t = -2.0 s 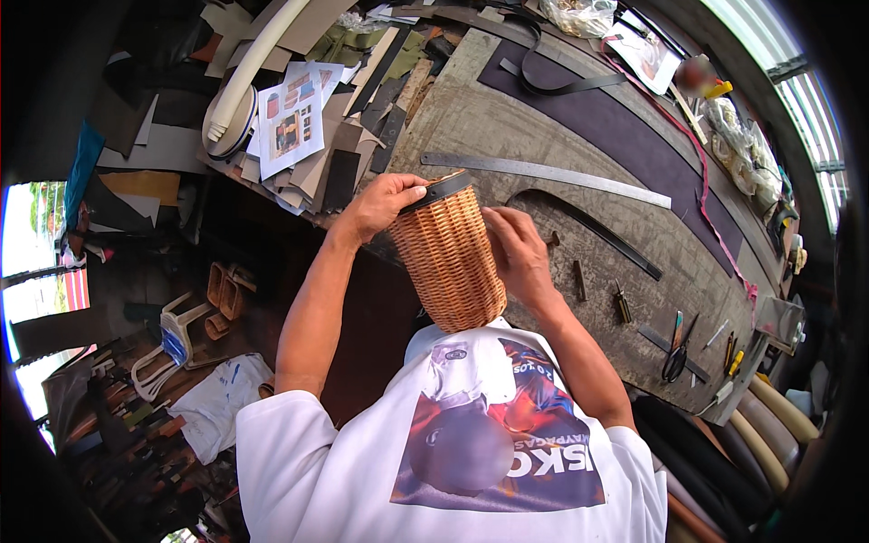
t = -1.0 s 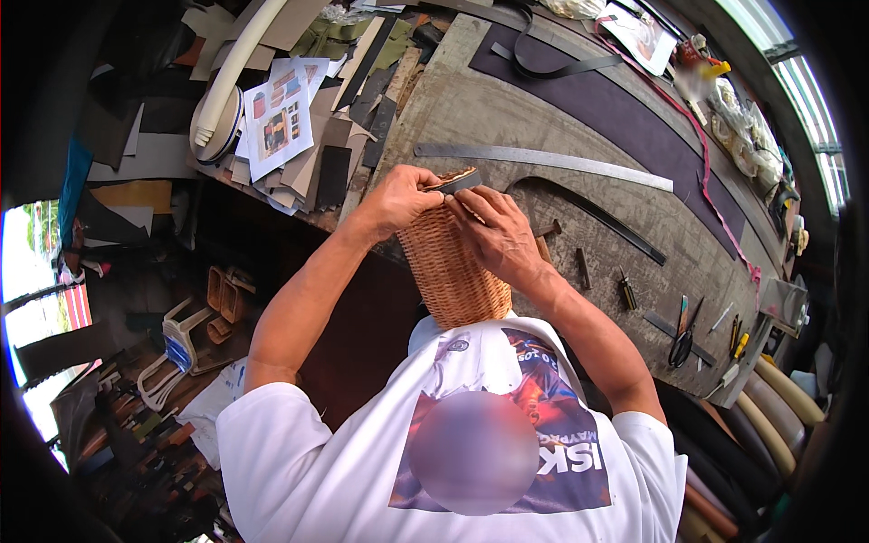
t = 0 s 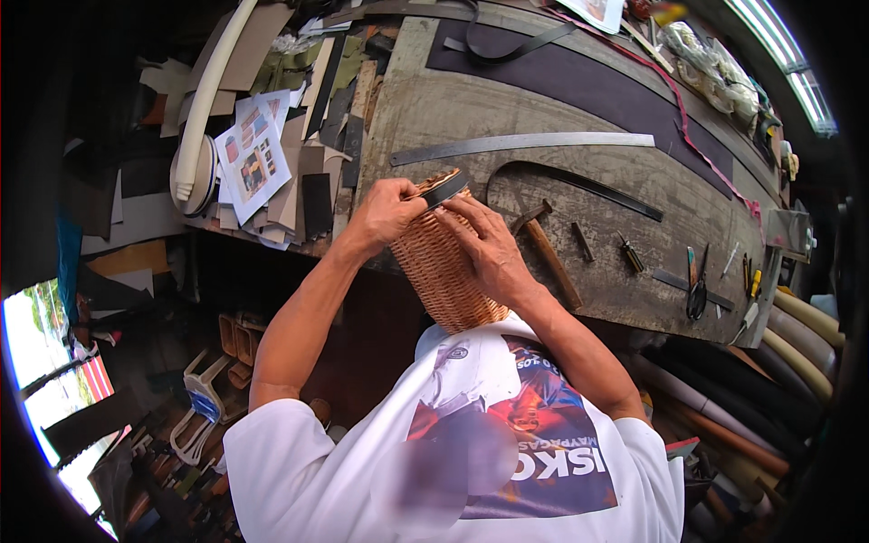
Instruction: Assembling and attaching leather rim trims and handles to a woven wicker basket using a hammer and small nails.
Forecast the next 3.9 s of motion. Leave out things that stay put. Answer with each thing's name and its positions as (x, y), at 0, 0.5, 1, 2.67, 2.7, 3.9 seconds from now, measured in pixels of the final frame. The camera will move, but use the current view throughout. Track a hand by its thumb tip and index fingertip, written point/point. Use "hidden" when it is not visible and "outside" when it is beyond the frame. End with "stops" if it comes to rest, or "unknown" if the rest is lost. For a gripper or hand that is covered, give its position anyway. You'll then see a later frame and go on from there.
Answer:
wicker basket with black leather rim: (445, 258) (430, 258) (430, 265) (457, 245) (453, 241) (450, 255)
left hand: (420, 203)/(420, 206) (356, 229)/(362, 228) (356, 244)/(360, 247) (429, 218)/(421, 215) (430, 216)/(422, 212) (455, 238)/(451, 221)
right hand: (467, 254)/(440, 214) (668, 167)/(666, 158) (670, 74)/(670, 76) (506, 198)/(503, 190) (482, 213)/(479, 203) (471, 230)/(482, 211)

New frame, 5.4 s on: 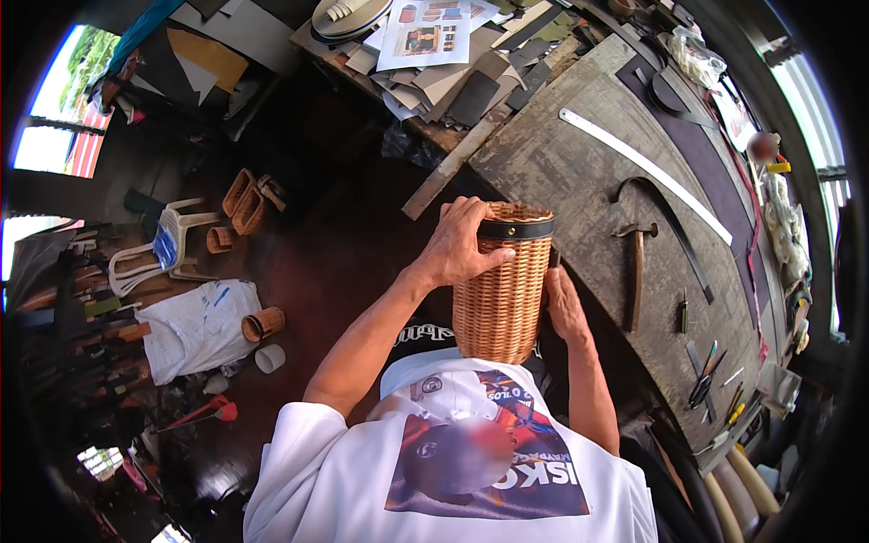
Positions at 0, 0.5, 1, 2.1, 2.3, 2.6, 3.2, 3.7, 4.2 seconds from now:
wicker basket with black leather rim: (500, 282) (420, 263) (424, 237) (423, 227) (423, 225) stops
wooden-handled claw hammer: (638, 267) (638, 267) (638, 267) (638, 267) (638, 267) (638, 267) (638, 267) (643, 259) (504, 231)
small metal rivet punch: (555, 259) (467, 257) (473, 237) (471, 177) (471, 178) (455, 176) (449, 152) (454, 155) (455, 161)
left hand: (512, 257)/(493, 221) (433, 221)/(396, 191) (451, 199)/(418, 164) (439, 181)/(448, 169) (440, 179)/(446, 160) (441, 176)/(445, 148) (453, 165)/(453, 159) (456, 165)/(459, 160) (454, 170)/(459, 163)
right hand: (555, 265)/(533, 267) (462, 249)/(454, 265) (469, 231)/(461, 246) (459, 186)/(468, 178) (466, 188)/(482, 182) (460, 188)/(468, 183) (573, 210)/(591, 201) (641, 263)/(652, 266) (505, 226)/(522, 214)

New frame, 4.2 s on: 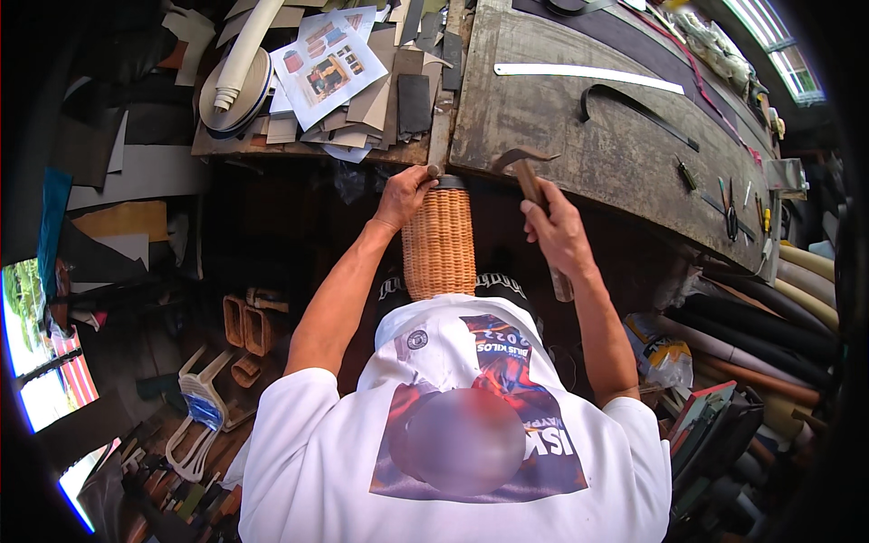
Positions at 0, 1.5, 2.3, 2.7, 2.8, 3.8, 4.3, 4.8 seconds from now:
wicker basket with black leather rim: (439, 240) (438, 239) (436, 235) (441, 242) (441, 239) (468, 307) (431, 376) (425, 415)
wooden-handled claw hammer: (538, 210) (485, 193) (613, 156) (624, 175) stops
small metal rivet punch: (433, 172) (431, 168) (404, 157) (433, 169) (443, 169) (654, 160) stops
left hand: (436, 180)/(436, 172) (439, 175)/(437, 168) (419, 160)/(420, 160) (436, 182)/(434, 170) (440, 184)/(438, 168) (444, 300)/(423, 293) (428, 416)/(378, 364) (438, 465)/(365, 406)
right hand: (526, 203)/(529, 183) (488, 207)/(492, 161) (614, 168)/(612, 137) (438, 177)/(445, 156) (438, 173)/(447, 165) (484, 305)/(473, 262) (472, 397)/(433, 332) (476, 443)/(437, 380)

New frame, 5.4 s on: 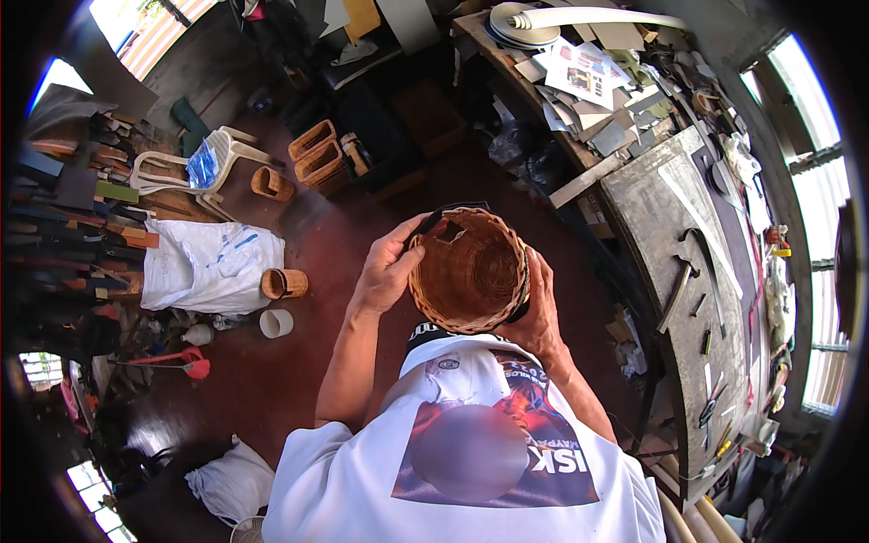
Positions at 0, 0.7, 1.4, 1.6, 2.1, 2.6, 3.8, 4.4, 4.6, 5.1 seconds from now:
wicker basket with black leather rim: (468, 270) (512, 278) (444, 288) (395, 276) (303, 296) (299, 262) (281, 266) stops
plain notched wicker basket: (272, 185) (272, 185) (272, 185) (272, 185) (272, 185) (272, 185) (272, 185) (244, 203) (222, 210) (183, 227)
left hand: (428, 247)/(437, 213) (458, 219)/(473, 223) (438, 254)/(438, 238) (379, 279)/(371, 264) (324, 306)/(318, 312) (355, 352)/(364, 363) (369, 325)/(387, 336) (298, 277)/(288, 291) (253, 252)/(234, 254) (179, 265)/(200, 215)
right hand: (482, 325)/(530, 250) (508, 343)/(533, 262) (492, 322)/(489, 247) (465, 298)/(454, 254) (365, 274)/(366, 263) (334, 240)/(334, 235) (296, 198)/(286, 186) (272, 198)/(272, 196) (257, 199)/(255, 196) (220, 284)/(210, 172)

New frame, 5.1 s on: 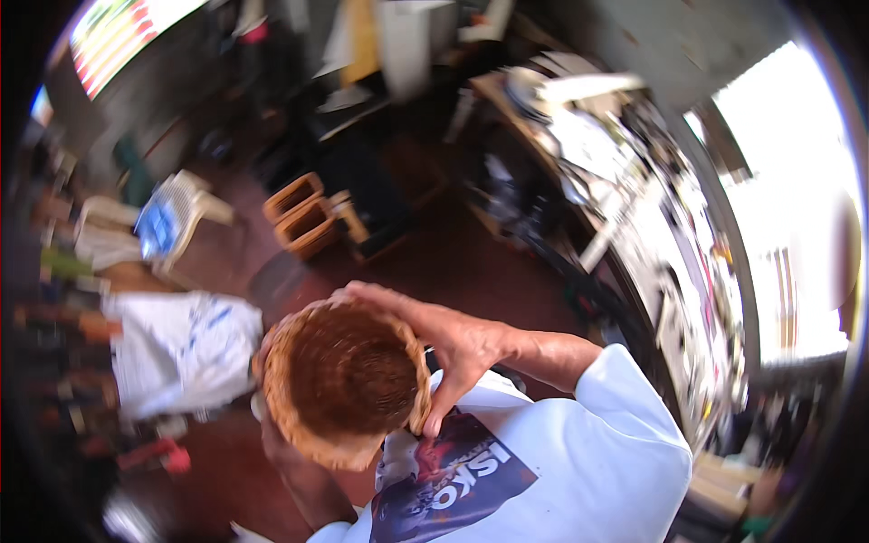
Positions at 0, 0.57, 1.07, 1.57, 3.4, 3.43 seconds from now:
plain notched wicker basket: (346, 383) (673, 406) (721, 354) (693, 261) (674, 271) (675, 272)
wooden-handled claw hammer: (663, 319) (663, 319) (663, 319) (661, 311) (690, 330) (690, 330)
curved black leather strip: hidden (685, 294) (685, 294) (685, 294) (658, 225) (659, 226)
left hand: (327, 432)/(289, 335) (641, 445)/(668, 382) (697, 396)/(723, 319) (689, 239)/(666, 220) (655, 242)/(652, 242) (655, 242)/(653, 241)
right hand: (440, 440)/(357, 284) (634, 468)/(684, 373) (694, 398)/(721, 337) (648, 324)/(661, 321) (668, 257)/(665, 252) (668, 257)/(666, 252)

